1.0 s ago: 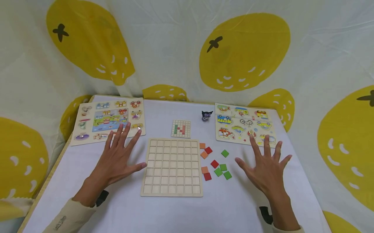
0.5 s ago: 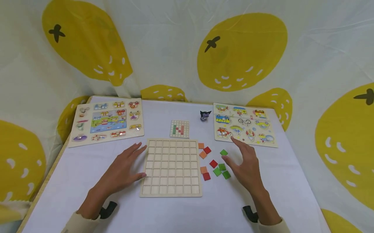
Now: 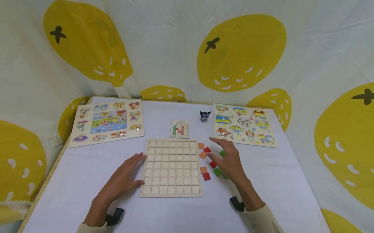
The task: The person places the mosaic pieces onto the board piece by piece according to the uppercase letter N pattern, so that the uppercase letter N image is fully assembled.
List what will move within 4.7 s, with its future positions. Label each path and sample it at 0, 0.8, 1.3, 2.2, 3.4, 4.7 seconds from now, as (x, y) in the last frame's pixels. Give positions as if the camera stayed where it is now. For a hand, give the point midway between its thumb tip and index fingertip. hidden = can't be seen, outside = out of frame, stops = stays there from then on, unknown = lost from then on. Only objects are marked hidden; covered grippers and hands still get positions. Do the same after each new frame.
orange square mosaic tile: (201, 146) (201, 145) (201, 145) (190, 152) (179, 158) (179, 158)
right hand: (212, 147) (204, 146) (203, 146) (194, 152) (183, 157) (205, 155)

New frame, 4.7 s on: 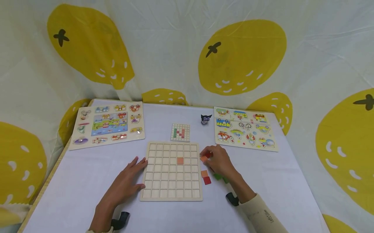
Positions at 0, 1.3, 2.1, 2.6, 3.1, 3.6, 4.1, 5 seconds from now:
orange square mosaic tile: (204, 159) (200, 161) (185, 167) (180, 168) stops
right hand: (206, 159) (204, 162) (190, 168) (185, 168) (185, 169) (197, 165) (207, 171) (206, 173)

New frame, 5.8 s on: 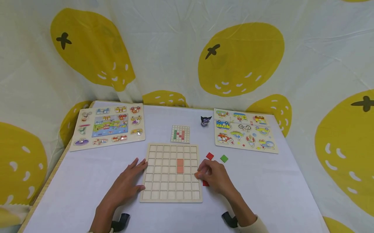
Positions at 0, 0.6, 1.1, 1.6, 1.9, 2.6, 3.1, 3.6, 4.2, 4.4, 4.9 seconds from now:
orange square mosaic tile: (198, 175) (189, 177) (183, 178) stops
red square mosaic tile: (205, 184) (205, 184) (205, 184) (205, 184) (205, 184) (205, 184) (205, 182) (206, 183) (198, 185) (194, 186) (186, 187)
right hand: (202, 174) (193, 176) (187, 177) (184, 178) (185, 178) (207, 179) (208, 183) (208, 184) (203, 184) (199, 186) (190, 187)

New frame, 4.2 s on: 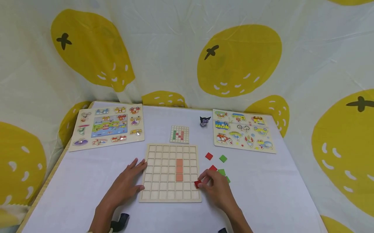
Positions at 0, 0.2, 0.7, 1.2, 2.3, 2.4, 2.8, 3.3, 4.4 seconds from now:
red square mosaic tile: (198, 184) (193, 185) (185, 187) (180, 185) stops
red square mosaic tile: (213, 168) (213, 168) (213, 168) (213, 168) (213, 168) (213, 168) (213, 168) (213, 169) (204, 172)
right hand: (203, 184) (198, 185) (190, 187) (185, 185) (191, 180) (196, 177) (212, 170) (217, 170) (207, 172)

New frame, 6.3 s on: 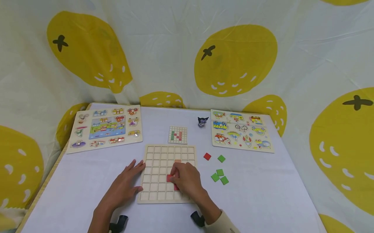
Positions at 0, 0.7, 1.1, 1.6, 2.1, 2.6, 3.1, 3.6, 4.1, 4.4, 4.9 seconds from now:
red square mosaic tile: (207, 157) (207, 157) (207, 156) (207, 156) (207, 156) (204, 158) (198, 161) (185, 165) (172, 167) (167, 168) (163, 170)
right hand: (174, 177) (184, 168) (198, 159) (207, 156) (208, 158) (207, 159) (201, 161) (189, 164) (176, 166) (172, 167) (167, 169)

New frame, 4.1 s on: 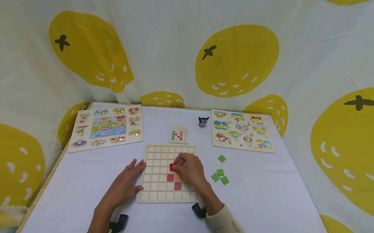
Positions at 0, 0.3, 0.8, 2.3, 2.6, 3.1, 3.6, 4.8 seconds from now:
red square mosaic tile: (172, 166) (168, 168) (164, 169) stops
green square mosaic tile: (222, 159) (222, 159) (222, 159) (222, 159) (222, 159) (222, 159) (222, 158) (196, 161)
right hand: (177, 166) (172, 167) (168, 168) (193, 155) (203, 152) (219, 154) (225, 159) (201, 160)

